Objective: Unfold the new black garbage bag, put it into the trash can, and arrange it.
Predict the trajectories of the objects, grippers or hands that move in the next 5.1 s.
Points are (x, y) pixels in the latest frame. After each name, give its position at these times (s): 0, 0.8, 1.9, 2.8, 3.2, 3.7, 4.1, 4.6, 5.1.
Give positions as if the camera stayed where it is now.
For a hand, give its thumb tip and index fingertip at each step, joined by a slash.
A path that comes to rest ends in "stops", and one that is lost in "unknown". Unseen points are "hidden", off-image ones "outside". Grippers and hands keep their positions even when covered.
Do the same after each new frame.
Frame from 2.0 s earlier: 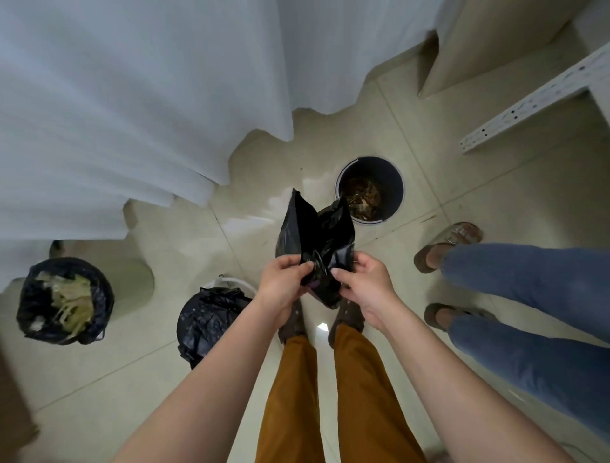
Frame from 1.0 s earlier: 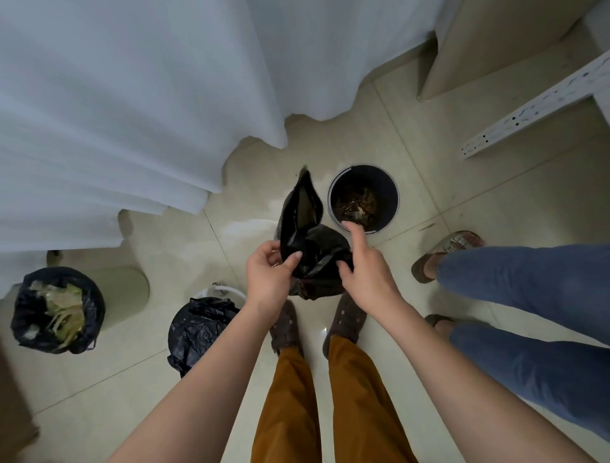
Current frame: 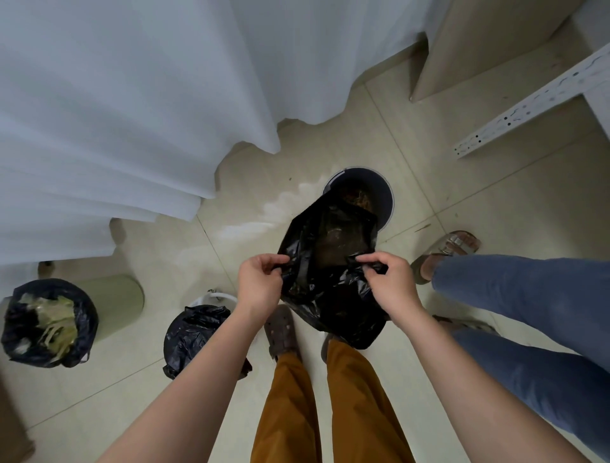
new black garbage bag: (331, 267) (373, 204) (360, 192) (365, 200) (364, 207) (365, 211) (360, 205) (359, 207) (360, 201)
left hand: (275, 269)/(289, 259) (318, 207)/(318, 197) (327, 190)/(331, 181) (325, 188)/(338, 179) (334, 198)/(332, 178) (353, 195)/(359, 178) (345, 205)/(351, 165) (333, 211)/(344, 166) (325, 186)/(326, 174)
right hand: (365, 266)/(356, 256) (425, 202)/(427, 186) (391, 185)/(390, 174) (391, 197)/(388, 189) (389, 208)/(392, 178) (375, 187)/(364, 180) (368, 208)/(367, 168) (369, 205)/(374, 166) (390, 189)/(381, 176)

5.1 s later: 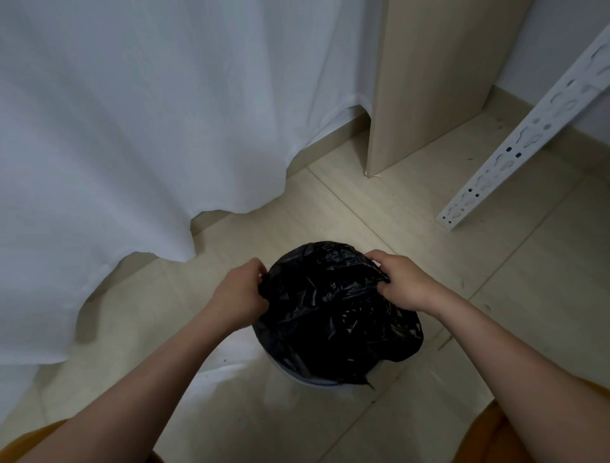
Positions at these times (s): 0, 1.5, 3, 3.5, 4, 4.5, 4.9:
new black garbage bag: (334, 313) (320, 297) (315, 288) (316, 284) (316, 285) (313, 287) (301, 274)
left hand: (263, 296)/(263, 274) (259, 292)/(249, 276) (288, 292)/(288, 284) (262, 289)/(267, 273) (272, 285)/(274, 289) (293, 301)/(261, 271) (248, 268)/(225, 247)
right hand: (380, 281)/(359, 261) (349, 278)/(359, 236) (345, 290)/(346, 284) (368, 276)/(368, 273) (360, 278)/(360, 278) (346, 284)/(361, 241) (344, 285)/(357, 259)

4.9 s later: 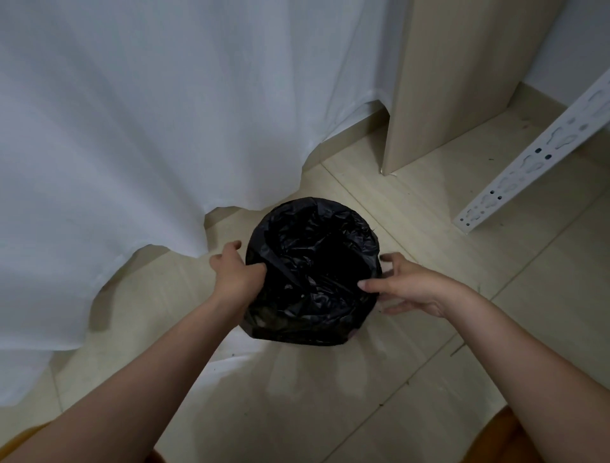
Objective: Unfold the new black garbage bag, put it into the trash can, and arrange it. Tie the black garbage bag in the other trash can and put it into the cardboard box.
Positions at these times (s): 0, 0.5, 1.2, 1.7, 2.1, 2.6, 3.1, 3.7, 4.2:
left hand: (260, 264)/(238, 242) (270, 292)/(258, 245) (262, 280)/(255, 254) (268, 277)/(265, 243) (277, 273)/(269, 218) (235, 297)/(202, 232) outside unknown
right hand: (357, 286)/(371, 259) (351, 282)/(357, 277) (349, 276)/(366, 278) (338, 287)/(352, 225) (334, 279)/(344, 211) (294, 306)/(308, 239) outside/(195, 445) unknown

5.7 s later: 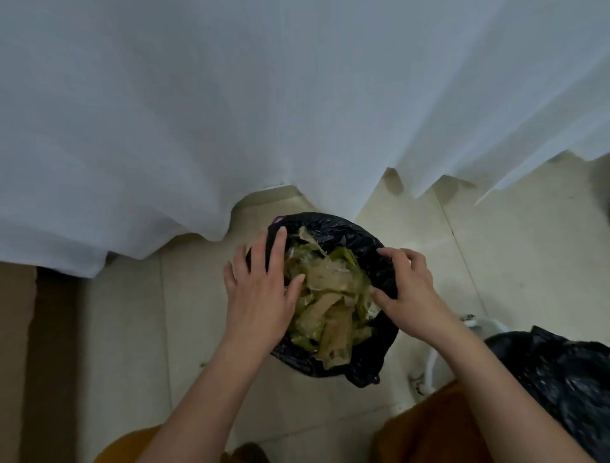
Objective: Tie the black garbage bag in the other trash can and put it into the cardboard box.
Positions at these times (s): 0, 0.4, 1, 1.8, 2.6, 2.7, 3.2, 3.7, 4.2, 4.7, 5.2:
filled black garbage bag with purple drawstrings: (326, 298) (323, 288) (318, 284) (317, 273) (325, 270) (326, 270) (323, 264) (325, 263) (324, 259) (322, 249) (313, 259)
left hand: (301, 271)/(277, 225) (297, 246)/(289, 203) (280, 241)/(271, 207) (240, 232)/(242, 243) (268, 226)/(257, 223) (269, 231)/(263, 228) (268, 230)/(267, 224) (254, 213)/(256, 215) (226, 194)/(227, 195) (280, 195)/(274, 193) (258, 201)/(274, 193)
right hand: (371, 287)/(377, 250) (363, 247)/(341, 220) (372, 254)/(372, 254) (385, 282)/(374, 250) (386, 238)/(391, 219) (386, 243)/(392, 227) (384, 227)/(386, 224) (413, 202)/(422, 205) (431, 204)/(438, 205) (362, 197)/(363, 182) (370, 209)/(360, 203)

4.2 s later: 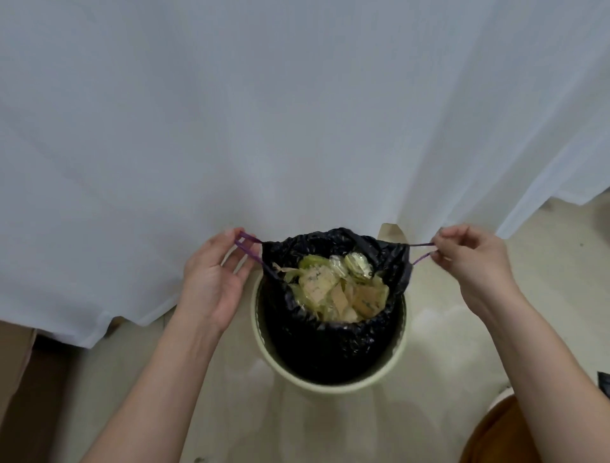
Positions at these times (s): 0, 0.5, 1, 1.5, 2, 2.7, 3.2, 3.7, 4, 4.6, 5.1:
filled black garbage bag with purple drawstrings: (335, 301) (334, 297) (325, 308) (333, 303) (331, 302) (336, 320) (334, 319) (330, 312) (329, 313) (338, 324) (333, 315)
left hand: (237, 233)/(238, 233) (288, 240)/(282, 241) (267, 247)/(282, 238) (271, 255)/(278, 247) (285, 248)/(276, 268) (364, 262)/(372, 274) (336, 241)/(354, 268) (320, 249)/(326, 246) (328, 271)/(330, 263) (334, 279)/(331, 276) (313, 271)/(312, 277)
right hand: (436, 238)/(443, 235) (368, 240)/(367, 227) (377, 251)/(367, 244) (378, 249)/(370, 237) (392, 246)/(398, 250) (362, 215)/(332, 216) (340, 248)/(339, 253) (363, 254)/(364, 253) (346, 238)/(328, 238) (334, 284)/(330, 288) (362, 249)/(370, 256)

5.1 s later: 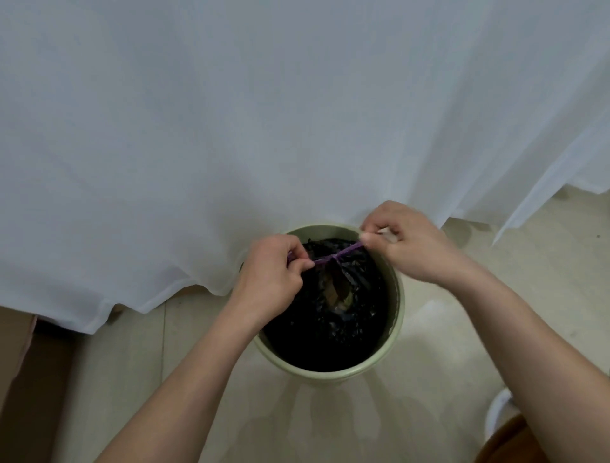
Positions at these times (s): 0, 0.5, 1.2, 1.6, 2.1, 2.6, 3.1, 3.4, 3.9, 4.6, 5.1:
left hand: (309, 259)/(307, 266) (318, 240)/(325, 258) (344, 266)/(345, 260) (339, 261)/(343, 263) (338, 256)/(345, 251) (325, 263)/(323, 247) (320, 260)/(317, 249) (318, 261)/(319, 255) (338, 271)/(338, 260) (315, 283)/(309, 289) (290, 314)/(285, 272)
right hand: (360, 237)/(369, 244) (363, 219)/(364, 238) (360, 224)/(347, 241) (344, 242)/(331, 231) (325, 275)/(342, 264) (331, 264)/(330, 254) (336, 263)/(318, 242) (334, 270)/(332, 255) (338, 268)/(337, 260) (380, 253)/(362, 258) (359, 314)/(365, 261)

